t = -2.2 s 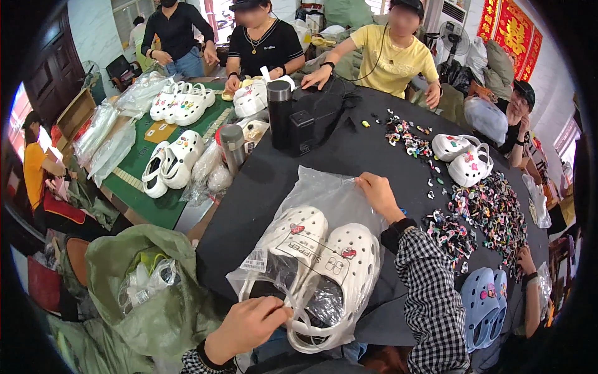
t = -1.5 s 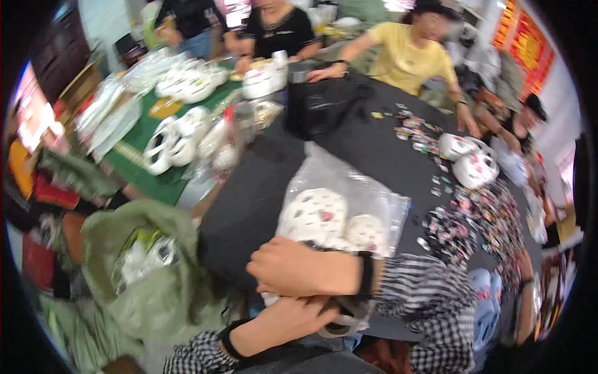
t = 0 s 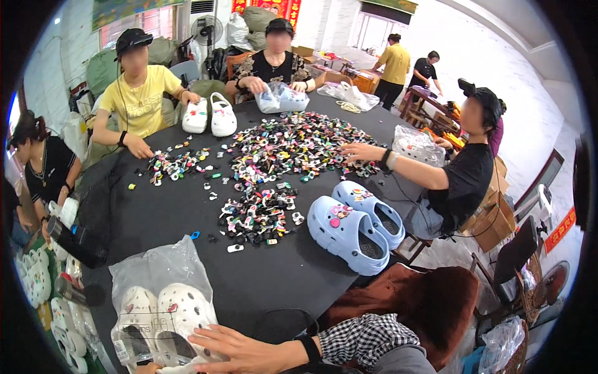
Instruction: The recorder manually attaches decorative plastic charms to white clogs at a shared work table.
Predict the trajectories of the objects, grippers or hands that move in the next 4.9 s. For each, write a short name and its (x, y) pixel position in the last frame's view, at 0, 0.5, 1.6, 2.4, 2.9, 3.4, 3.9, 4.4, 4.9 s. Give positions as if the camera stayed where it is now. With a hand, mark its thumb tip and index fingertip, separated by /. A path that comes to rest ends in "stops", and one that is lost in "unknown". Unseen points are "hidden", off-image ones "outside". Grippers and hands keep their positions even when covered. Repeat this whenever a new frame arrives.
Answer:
white clog with red heart charm: (137, 327) (137, 327) (137, 327) (142, 348) (149, 354) (148, 341) (159, 338) (164, 338) (164, 338)
white clog with red and white charm: (185, 327) (185, 327) (185, 327) (187, 341) (189, 353) (188, 349) (198, 338) (205, 340) (205, 340)
clear printed plastic bag: (161, 299) (166, 292) (160, 303) (171, 314) (167, 269) (187, 199) (141, 174) (75, 248) (77, 350)
left hand: outside/(153, 363) (148, 367)/(144, 359) outside outside outside outside (219, 373)/(213, 371) outside/(186, 364) (172, 367)/(103, 358)
right hand: (230, 370)/(196, 367) outside/(195, 363) (206, 274)/(183, 251) (130, 274)/(144, 267) (145, 195)/(154, 192) (199, 112)/(205, 108) (224, 68)/(211, 69) (182, 139)/(155, 130) (137, 304)/(116, 288)

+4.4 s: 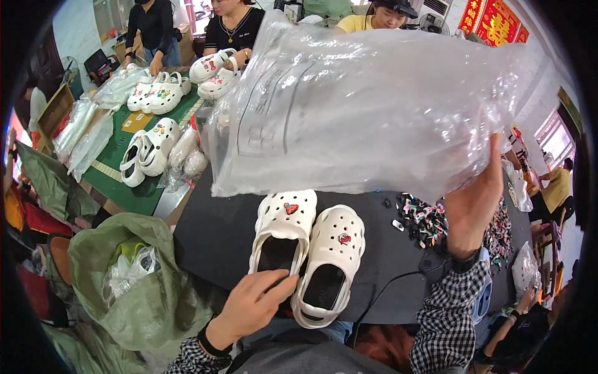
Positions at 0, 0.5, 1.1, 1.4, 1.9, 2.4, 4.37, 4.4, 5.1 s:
clear printed plastic bag: (360, 112) (311, 199) (307, 208) (303, 207) (173, 147) (110, 118) (111, 141) stops
clear plastic bag: (526, 271) (526, 271) (526, 271) (526, 271) (526, 271) (526, 271) (526, 271) (526, 271) (463, 261)
left hand: (276, 295)/(296, 277) (298, 273)/(263, 218) (279, 252)/(302, 245) (266, 243)/(299, 238) (167, 187)/(185, 154) (116, 141)/(115, 110) (277, 260)/(254, 216) (277, 261)/(256, 216) (267, 261)/(259, 221)
right hand: (497, 142)/(479, 115) (382, 208)/(349, 175) (364, 228)/(344, 209) (393, 224)/(375, 211) (405, 227)/(391, 219) (404, 243)/(394, 238) (435, 223)/(434, 217) (434, 224)/(433, 218) (464, 276)/(471, 255)

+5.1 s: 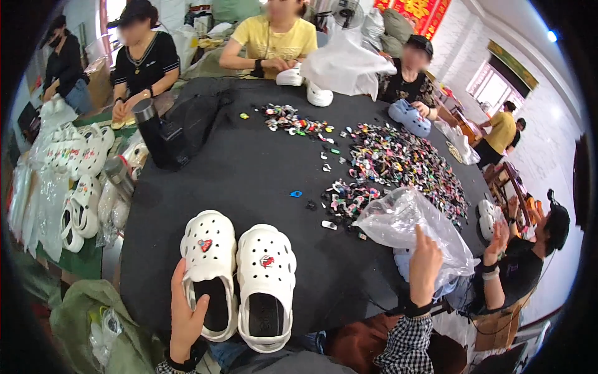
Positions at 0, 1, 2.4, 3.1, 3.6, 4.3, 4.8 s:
clear plastic bag: (416, 232) (334, 124) (78, 283) hidden hidden hidden hidden
frosted white plastic bag: (344, 64) (310, 165) (114, 218) hidden hidden (97, 190) (101, 180)
left hand: (204, 299)/(183, 263) (208, 295)/(199, 270) (86, 295)/(79, 270) unknown
right hand: (420, 252)/(420, 229) (327, 156)/(329, 152) (275, 284)/(253, 291) (299, 248)/(296, 234) (306, 254)/(303, 232) stops

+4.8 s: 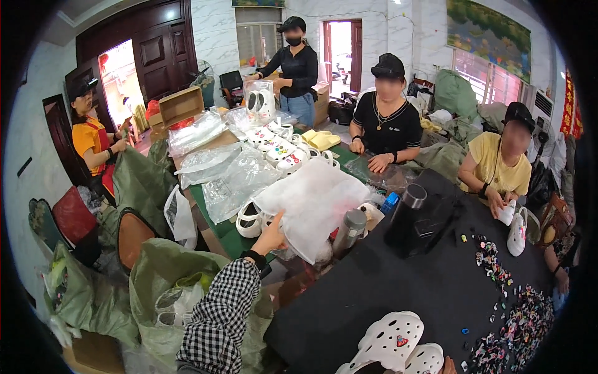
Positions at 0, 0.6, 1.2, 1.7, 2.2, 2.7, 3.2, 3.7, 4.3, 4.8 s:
clear plastic bag: (180, 217) (180, 217) (180, 217) (180, 208) (184, 208) (217, 159) (221, 170) (245, 193) stops
frosted white plastic bag: (313, 204) (259, 135) (214, 183) (211, 190) (208, 188) (232, 163) (240, 176) (247, 186) stops
left hand: (285, 234)/(282, 216) (257, 172)/(255, 144) (224, 211)/(222, 208) (194, 219)/(171, 222) (198, 222)/(192, 221) (257, 173)/(261, 164) (230, 190)/(225, 172) (260, 219)/(274, 208) unknown
right hand: outside/(442, 363) outside/(448, 361) (424, 361)/(439, 339) (373, 350)/(383, 333) (375, 346)/(384, 331) (385, 317)/(388, 305) (408, 337)/(411, 326) outside/(439, 368) (471, 368)/(470, 361) (475, 361)/(477, 356)

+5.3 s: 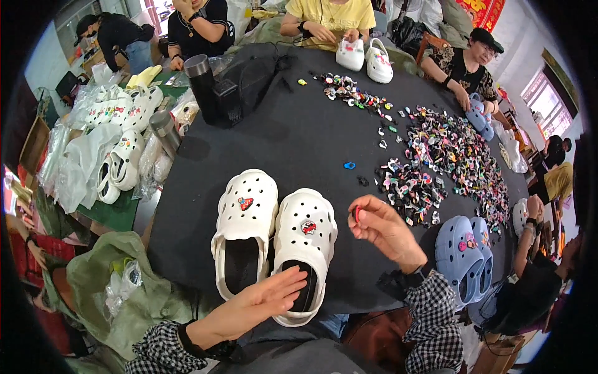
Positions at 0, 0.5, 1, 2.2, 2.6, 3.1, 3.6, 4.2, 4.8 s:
small red charm: (357, 214) (342, 220) (331, 236) (336, 222) (333, 101) stops
small multicolored charm: hidden hidden hidden hidden (361, 182) (361, 182) (361, 182) (361, 182) (335, 233)
left hand: (293, 302)/(299, 270) (310, 249)/(320, 243) (306, 246)/(312, 239) (292, 247)/(301, 236) (296, 247)/(304, 236) (298, 248)/(305, 237) (301, 249)/(308, 237) (305, 247)/(311, 237) (305, 246)/(311, 238)
right hand: (363, 211)/(354, 208) (350, 214)/(336, 216) (337, 231)/(334, 228) (343, 218)/(344, 212) (393, 202)/(394, 195) (400, 198)/(397, 190) (411, 198)/(407, 193) (365, 182)/(363, 179) (340, 232)/(334, 226)

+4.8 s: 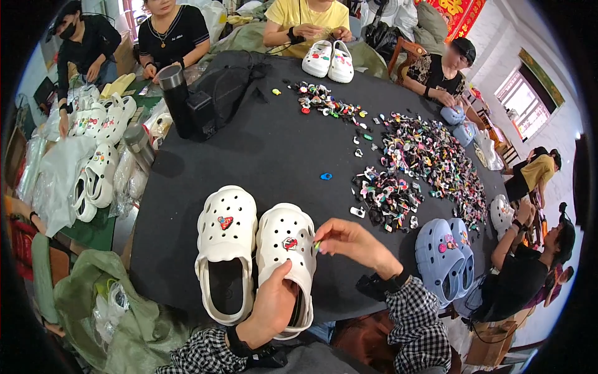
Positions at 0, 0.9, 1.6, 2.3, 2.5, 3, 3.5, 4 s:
small multicolored charm: (318, 246) (304, 253) stops
right hand: (322, 245)/(316, 238) (308, 253)/(307, 247) (311, 253)/(310, 244) (303, 252)/(298, 203) (300, 253)/(297, 205) (299, 249)/(305, 210) (390, 235)/(389, 229) (389, 233)/(393, 226)

